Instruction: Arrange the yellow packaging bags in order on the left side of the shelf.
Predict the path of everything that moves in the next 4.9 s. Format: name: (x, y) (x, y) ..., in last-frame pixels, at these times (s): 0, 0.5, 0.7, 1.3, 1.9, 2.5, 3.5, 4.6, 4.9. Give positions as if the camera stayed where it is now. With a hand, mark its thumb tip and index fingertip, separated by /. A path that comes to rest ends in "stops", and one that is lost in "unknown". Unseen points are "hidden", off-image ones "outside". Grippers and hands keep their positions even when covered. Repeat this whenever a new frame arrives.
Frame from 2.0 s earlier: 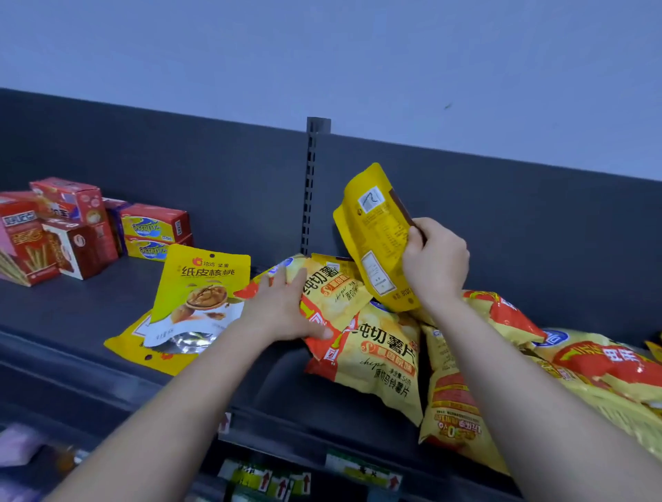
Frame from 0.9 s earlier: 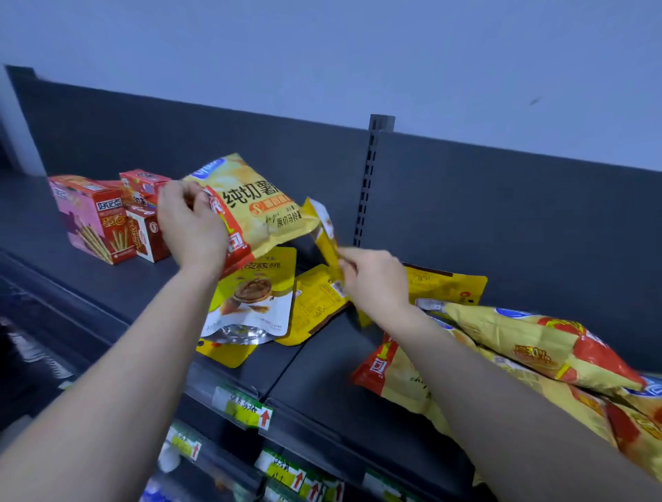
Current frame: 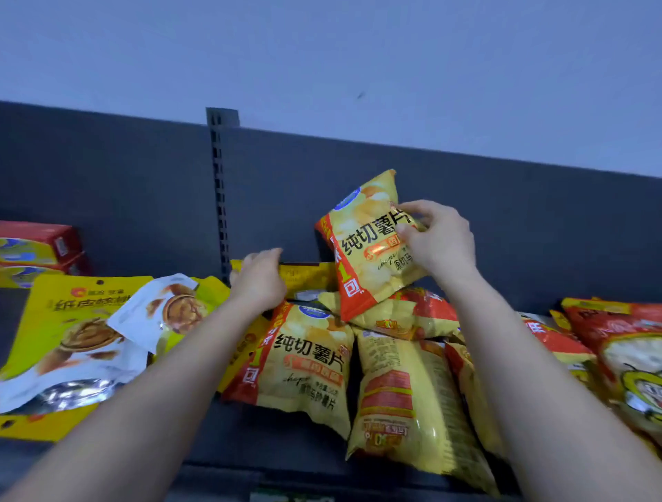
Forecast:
yellow walnut pouch: (295, 277) (320, 237) (319, 214) (202, 350) (193, 352) stops
yellow and red potato chip bag: (370, 243) (409, 269) (393, 267) (389, 265) (441, 280) (574, 215) (586, 305) (560, 280) (560, 280)
yellow and red potato chip bag: (298, 364) (298, 364) (298, 364) (298, 364) (299, 362) (407, 279) (441, 313) (413, 305) (413, 305)
yellow and red potato chip bag: (412, 406) (412, 406) (412, 406) (412, 406) (412, 406) (412, 406) (409, 384) (423, 383) (423, 383)
yellow and red potato chip bag: (398, 314) (398, 314) (398, 314) (415, 319) (436, 331) (482, 241) (505, 305) (500, 303) (500, 303)
left hand: (273, 276)/(278, 247) (281, 237)/(278, 249) (270, 203)/(265, 216) (241, 285)/(227, 275) (305, 322)/(273, 292) (393, 246)/(341, 215) (475, 417)/(448, 316) (312, 375)/(302, 333) (172, 387)/(177, 347)
right hand: (396, 222)/(393, 203) (444, 242)/(437, 261) (383, 249)/(394, 249) (308, 307)/(312, 274) (374, 315)/(372, 300) (534, 263)/(528, 246) (545, 332)/(596, 282) (388, 355)/(386, 314) (278, 377)/(279, 332)

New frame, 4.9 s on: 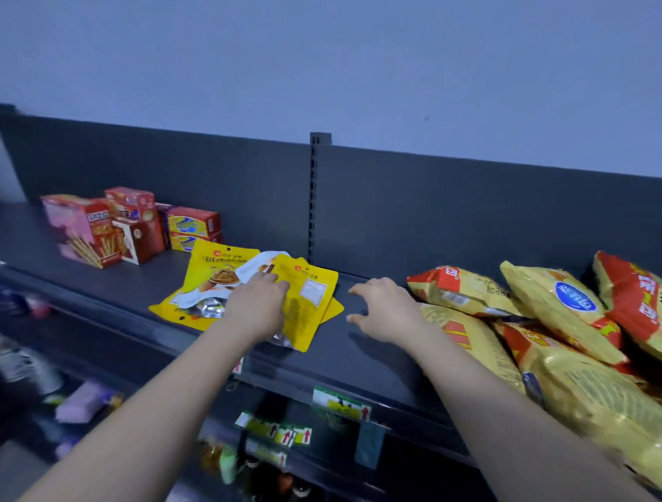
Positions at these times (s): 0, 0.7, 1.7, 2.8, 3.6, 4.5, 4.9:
yellow walnut pouch: (259, 266) (259, 266) (259, 266) (334, 315) (328, 249) (325, 233) (344, 211)
yellow walnut pouch: (298, 300) (291, 303) (276, 247) (271, 273) (282, 265) (291, 257) (335, 268)
yellow walnut pouch: (332, 308) (332, 308) (332, 308) (332, 308) (332, 308) (332, 308) (276, 292)
yellow walnut pouch: (212, 279) (215, 273) (170, 257) stops
left hand: (279, 308)/(284, 286) (235, 281)/(224, 275) (307, 237)/(317, 230) (271, 246)/(274, 244) (282, 246)/(287, 236) (294, 235)/(296, 225) (301, 272)/(306, 260)
right hand: (346, 314)/(350, 288) (280, 289)/(321, 288) (311, 201)/(302, 223) (309, 309)/(347, 287) (315, 220)/(326, 219) (336, 207)/(335, 219) (368, 224)/(367, 224)

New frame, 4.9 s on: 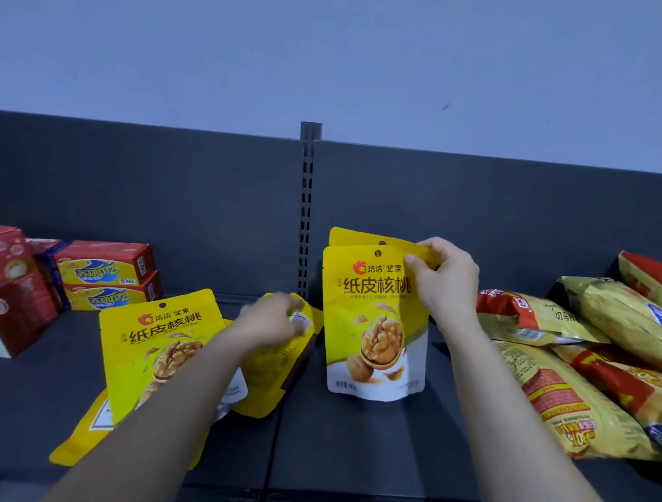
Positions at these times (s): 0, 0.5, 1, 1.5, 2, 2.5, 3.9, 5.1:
yellow walnut pouch: (381, 239) (332, 226) (305, 223) (320, 220) (315, 224) stops
yellow walnut pouch: (376, 321) (330, 303) (311, 291) (314, 285) (325, 232) stops
yellow walnut pouch: (274, 357) (233, 325) (218, 350) (218, 350) (219, 339) (222, 307) (315, 304) (319, 242)
yellow walnut pouch: (165, 354) (165, 354) (165, 354) (165, 354) (165, 354) (165, 354) (165, 354) (92, 344)
left hand: (306, 321)/(303, 300) (235, 335)/(238, 309) (274, 305)/(260, 274) (282, 300)/(276, 296) (254, 383)/(231, 339) (214, 312)/(211, 311) (265, 304)/(265, 312) (57, 359)/(64, 330)
right hand: (407, 252)/(409, 253) (368, 248)/(367, 247) (342, 247)/(348, 234) (346, 295)/(350, 296) (307, 278)/(319, 284) (236, 343)/(229, 318) (351, 289)/(356, 294) (167, 326)/(182, 343)

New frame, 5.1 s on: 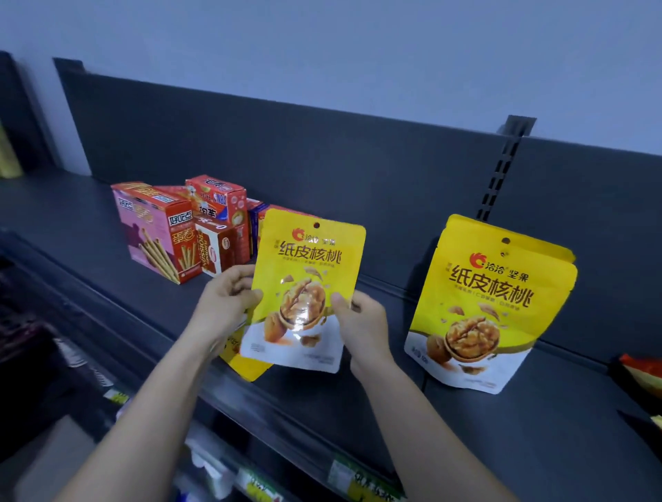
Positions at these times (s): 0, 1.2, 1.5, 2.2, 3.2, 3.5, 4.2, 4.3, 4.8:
yellow walnut pouch: (303, 293) (407, 265) (470, 294) (522, 281) (488, 269) (490, 262) (489, 272) stops
yellow herbal walnut pouch: (243, 357) (311, 288) (392, 331) (468, 357) (473, 372) (471, 365) stops
left hand: (257, 294)/(266, 274) (282, 254)/(288, 246) (362, 269)/(369, 262) (441, 323)/(439, 307) (448, 374)/(438, 344) (441, 360)/(439, 333) (443, 393)/(416, 299) (462, 402)/(467, 322) (652, 501)/outside
right hand: (336, 293)/(348, 313) (429, 283)/(447, 315) (480, 312)/(485, 338) (518, 364)/(520, 376) (524, 391)/(498, 388) (531, 401)/(505, 396) (549, 472)/(561, 442) (568, 482)/(581, 447) outside

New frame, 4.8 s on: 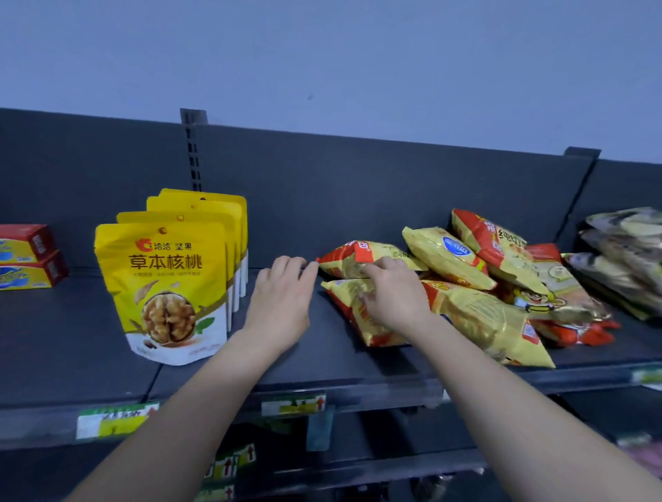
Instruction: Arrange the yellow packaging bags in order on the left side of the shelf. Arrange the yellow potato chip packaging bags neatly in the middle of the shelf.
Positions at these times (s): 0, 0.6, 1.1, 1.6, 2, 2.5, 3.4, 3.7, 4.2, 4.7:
yellow and red potato chip bag: (367, 259) (378, 259) (330, 255) (331, 254) (373, 231) (375, 225) (372, 234) (374, 232) (352, 250) (357, 247)
yellow and red potato chip bag: (364, 313) (388, 315) (346, 305) (360, 317) (361, 308) (344, 281) (337, 307) (314, 244) (295, 244) (297, 244)
left hand: (291, 321)/(304, 274) (361, 248)/(346, 264) (302, 271)/(300, 264) (312, 280)/(313, 258) (328, 304)/(314, 293) (289, 256)/(289, 261) (340, 304)/(328, 285) (302, 244)/(275, 231) (306, 275)/(262, 242) (293, 274)/(265, 240)
right hand: (359, 290)/(362, 267) (363, 308)/(387, 295) (354, 310)/(355, 274) (352, 232)/(357, 252) (378, 242)/(394, 234) (378, 250)/(395, 237) (381, 254)/(396, 237) (384, 252)/(402, 234) (373, 270)/(378, 255) (375, 271)/(383, 261)

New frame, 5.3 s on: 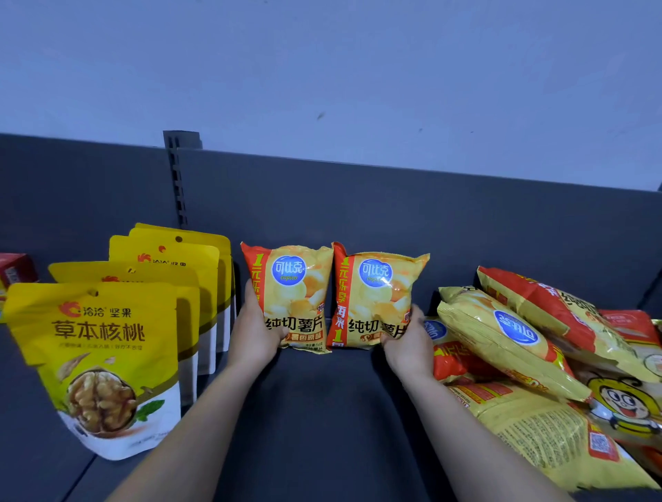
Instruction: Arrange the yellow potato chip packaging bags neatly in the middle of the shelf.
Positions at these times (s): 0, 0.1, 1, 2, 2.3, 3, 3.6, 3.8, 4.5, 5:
yellow and red potato chip bag: (375, 298) (378, 298) (414, 306) stops
yellow and red potato chip bag: (290, 297) (290, 296) (332, 318) stops
yellow and red potato chip bag: (512, 342) (512, 342) (512, 342) (532, 306) (411, 327) (329, 378) (295, 383) (294, 364) (290, 327) (288, 324)
yellow and red potato chip bag: (548, 437) (548, 437) (548, 437) (548, 437) (548, 437) (520, 423) (413, 403) (401, 378) (393, 357) (394, 341)
left hand: (288, 328)/(256, 280) (287, 328)/(248, 277) (372, 333)/(364, 285) (550, 373)/(456, 277) (407, 334)/(375, 308) (317, 373)/(298, 357) (326, 417)/(270, 364) (301, 394)/(255, 335) (279, 372)/(247, 301) (285, 364)/(254, 301)
right hand: (385, 336)/(409, 308) (387, 331)/(423, 292) (407, 325)/(409, 296) (555, 282)/(594, 307) outside/(467, 387) (466, 387)/(454, 378) (472, 364)/(444, 343) (469, 347)/(447, 355) (389, 363)/(417, 339) (396, 346)/(420, 327)

